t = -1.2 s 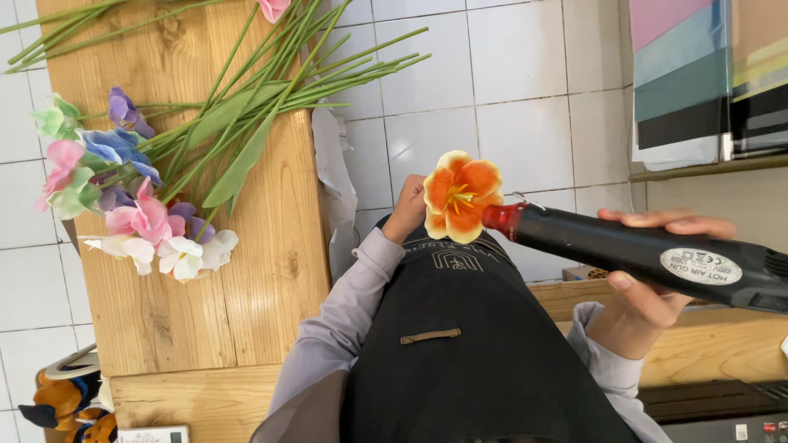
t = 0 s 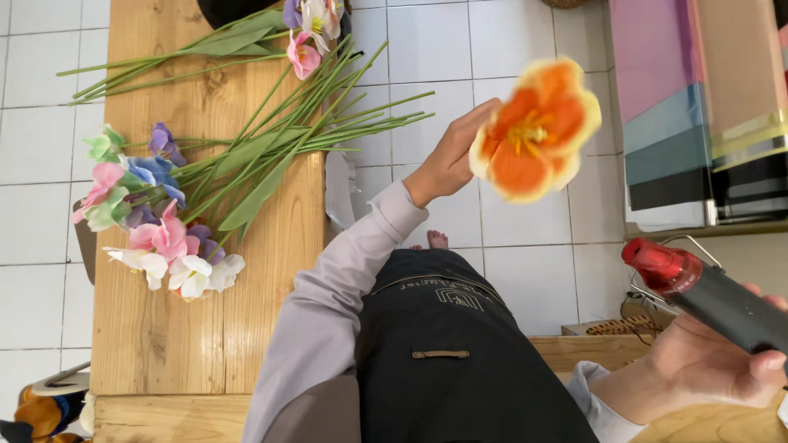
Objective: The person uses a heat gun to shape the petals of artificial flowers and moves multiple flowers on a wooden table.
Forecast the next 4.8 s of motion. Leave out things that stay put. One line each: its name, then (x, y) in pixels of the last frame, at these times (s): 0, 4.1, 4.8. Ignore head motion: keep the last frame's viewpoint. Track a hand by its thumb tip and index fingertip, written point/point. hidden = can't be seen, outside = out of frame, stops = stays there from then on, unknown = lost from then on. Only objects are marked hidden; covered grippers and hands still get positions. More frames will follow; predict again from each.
pink artificial flower: (166, 233) (193, 139) (253, 65)
left hand: (488, 140)/(496, 145) (234, 128)/(207, 118) (321, 104)/(321, 101)

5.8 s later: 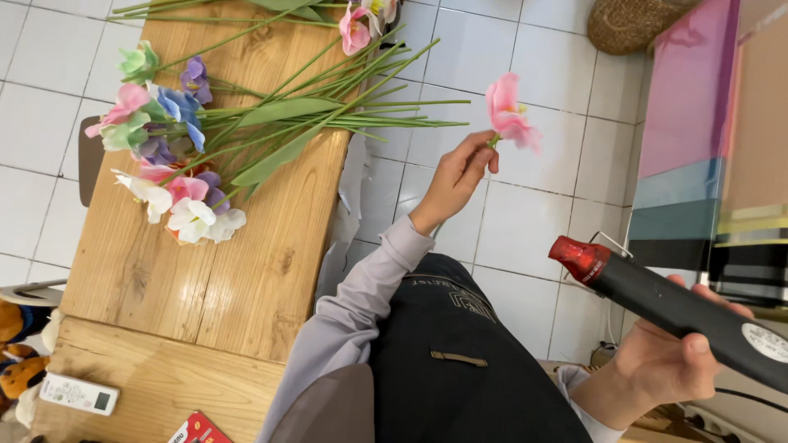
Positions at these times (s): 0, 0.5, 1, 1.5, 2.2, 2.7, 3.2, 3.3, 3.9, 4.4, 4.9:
black heat gun with red nozzle: (677, 308) (682, 320) (681, 323) (681, 326) (682, 305) (694, 312) (660, 302) (642, 293) (620, 274) (618, 265) (630, 275)
pink artificial flower: (505, 123) (446, 108) (462, 170) (471, 181) (515, 164) (537, 165) (502, 179) (501, 180) (505, 179) (512, 180) (518, 180)
left hand: (485, 154)/(490, 154) (455, 148)/(440, 157) (476, 180)/(464, 174) (420, 186)/(477, 166) (480, 180)/(489, 178) (534, 181)/(505, 183) (494, 195)/(478, 208) (495, 195)/(479, 207) (499, 198)/(481, 210) (505, 199)/(484, 212) (511, 197)/(488, 212)
right hand: (695, 338)/(738, 309) (712, 357)/(765, 323) (709, 359)/(751, 315) (718, 369)/(770, 329) (725, 346)/(759, 313) (745, 360)/(763, 325) (654, 313)/(714, 297) (631, 298)/(690, 288) (590, 269)/(646, 260) (590, 258)/(641, 253) (603, 268)/(657, 263)

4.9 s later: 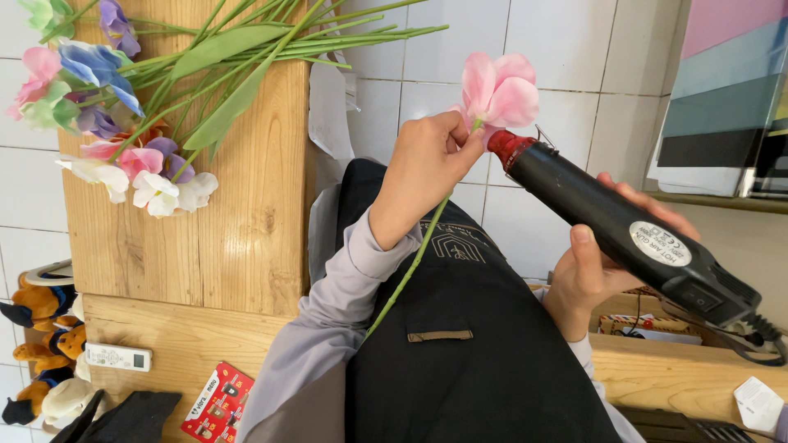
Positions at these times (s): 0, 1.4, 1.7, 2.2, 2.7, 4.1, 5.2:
black heat gun with red nozzle: (622, 228) (639, 258) (619, 262) (631, 259) (638, 246) (660, 268) (678, 219)
pink artificial flower: (488, 111) (458, 113) (464, 118) (467, 123) (471, 124) (474, 121) (533, 105)
left hand: (482, 134)/(454, 157) (438, 133)/(437, 167) (444, 139)/(441, 174) (448, 145)/(440, 175) (451, 147)/(440, 179) (447, 148)/(448, 173) (493, 133)/(500, 149)
right hand: (589, 221)/(658, 211) (613, 261)/(700, 254) (588, 264)/(671, 259) (595, 259)/(679, 253) (607, 249)/(690, 244) (637, 279)/(728, 269) (709, 245)/(730, 209)

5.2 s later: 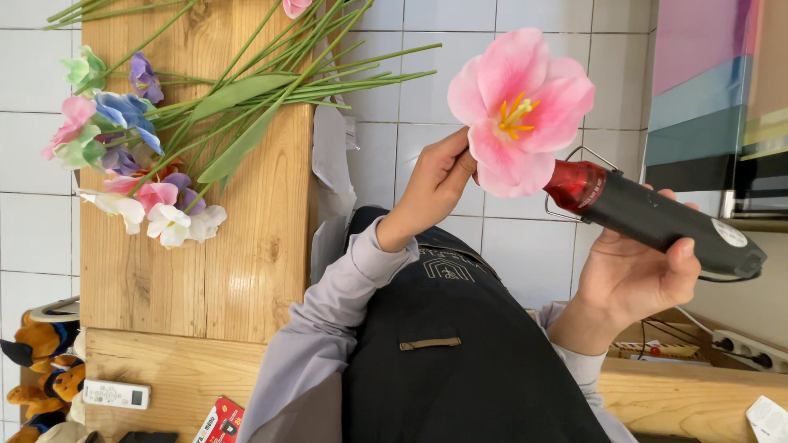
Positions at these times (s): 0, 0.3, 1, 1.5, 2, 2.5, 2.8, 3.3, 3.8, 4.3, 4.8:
black heat gun with red nozzle: (653, 221) (652, 223) (618, 251) (643, 232) (597, 251) (596, 250) (595, 243) (590, 249) (578, 241) (642, 240) (595, 248)
pink artificial flower: (511, 123) (512, 119) (518, 134) (525, 144) (519, 136) (519, 133) (523, 134) (520, 133) (523, 133) (527, 137) (513, 128)
left hand: (478, 149)/(486, 163) (482, 157)/(490, 170) (508, 171)/(522, 179) (515, 180)/(521, 195) (509, 173)/(518, 180) (508, 172)/(516, 179) (512, 175)/(519, 183) (509, 174)/(516, 179) (510, 174)/(514, 178) (510, 173)/(513, 179) (501, 164)/(505, 170)
right hand: (682, 242)/(696, 209) (684, 248)/(696, 209) (594, 251)/(674, 252) (613, 228)/(691, 233) (564, 246)/(637, 248) (563, 246)/(634, 247) (560, 237)/(633, 240) (561, 244)/(630, 248) (543, 234)/(613, 243) (607, 226)/(679, 239) (562, 246)/(634, 244)

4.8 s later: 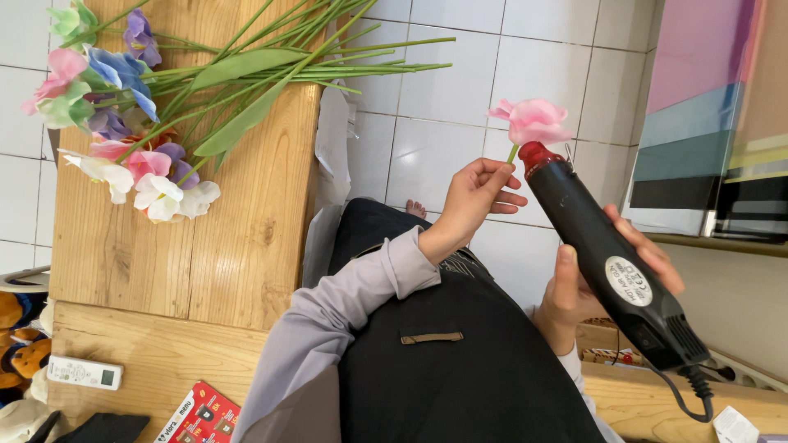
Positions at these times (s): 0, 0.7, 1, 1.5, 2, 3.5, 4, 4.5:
black heat gun with red nozzle: (608, 256) (630, 264) (625, 257) (629, 245) (633, 242) (639, 236) (624, 237) (609, 241)
pink artificial flower: (524, 132) (500, 128) (497, 134) (503, 137) (507, 140) (513, 145) stops
left hand: (509, 166)/(512, 173) (493, 160)/(495, 167) (492, 163)/(495, 170) (497, 165)/(502, 172) (501, 168)/(507, 176) (504, 177)/(506, 187) (503, 175)/(503, 181) (503, 174)/(503, 179)
right hand: (575, 251)/(647, 255) (597, 258)/(671, 268) (591, 248)/(663, 257) (599, 238)/(669, 243) (601, 232)/(672, 234) (603, 228)/(676, 232) (589, 230)/(658, 234) (578, 233)/(645, 238)

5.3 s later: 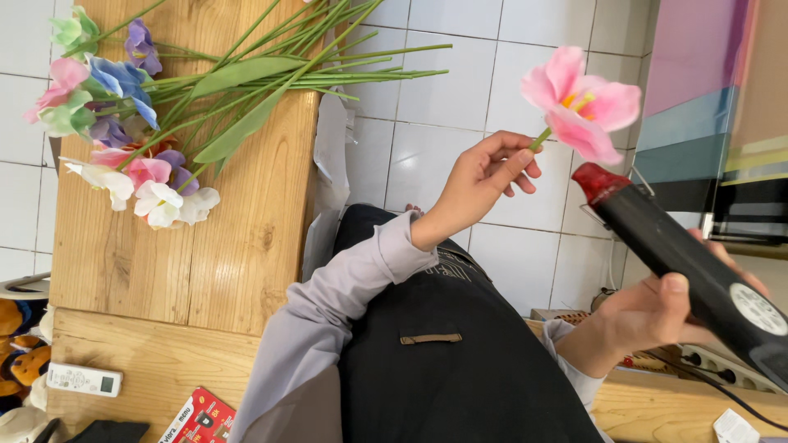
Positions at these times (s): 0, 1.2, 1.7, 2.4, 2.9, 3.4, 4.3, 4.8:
black heat gun with red nozzle: (689, 271) (649, 332) (665, 271) (621, 279) (616, 287) (690, 305) (682, 321) (657, 338)
pink artificial flower: (570, 116) (506, 175) (514, 157) (502, 189) (506, 204) (519, 202) (511, 192) (511, 196)
left hand: (523, 155)/(533, 152) (489, 161)/(500, 154) (475, 150)/(497, 139) (467, 169)/(490, 168) (473, 185)/(489, 185) (483, 192)/(509, 185) (473, 181)/(488, 184) (480, 194)/(485, 205)
right hand: (678, 273)/(746, 278) (655, 356)/(747, 338) (658, 299)/(755, 281) (603, 290)/(673, 294) (590, 284)/(660, 294) (660, 300)/(739, 314) (665, 331)/(754, 333) (669, 372)/(752, 349)

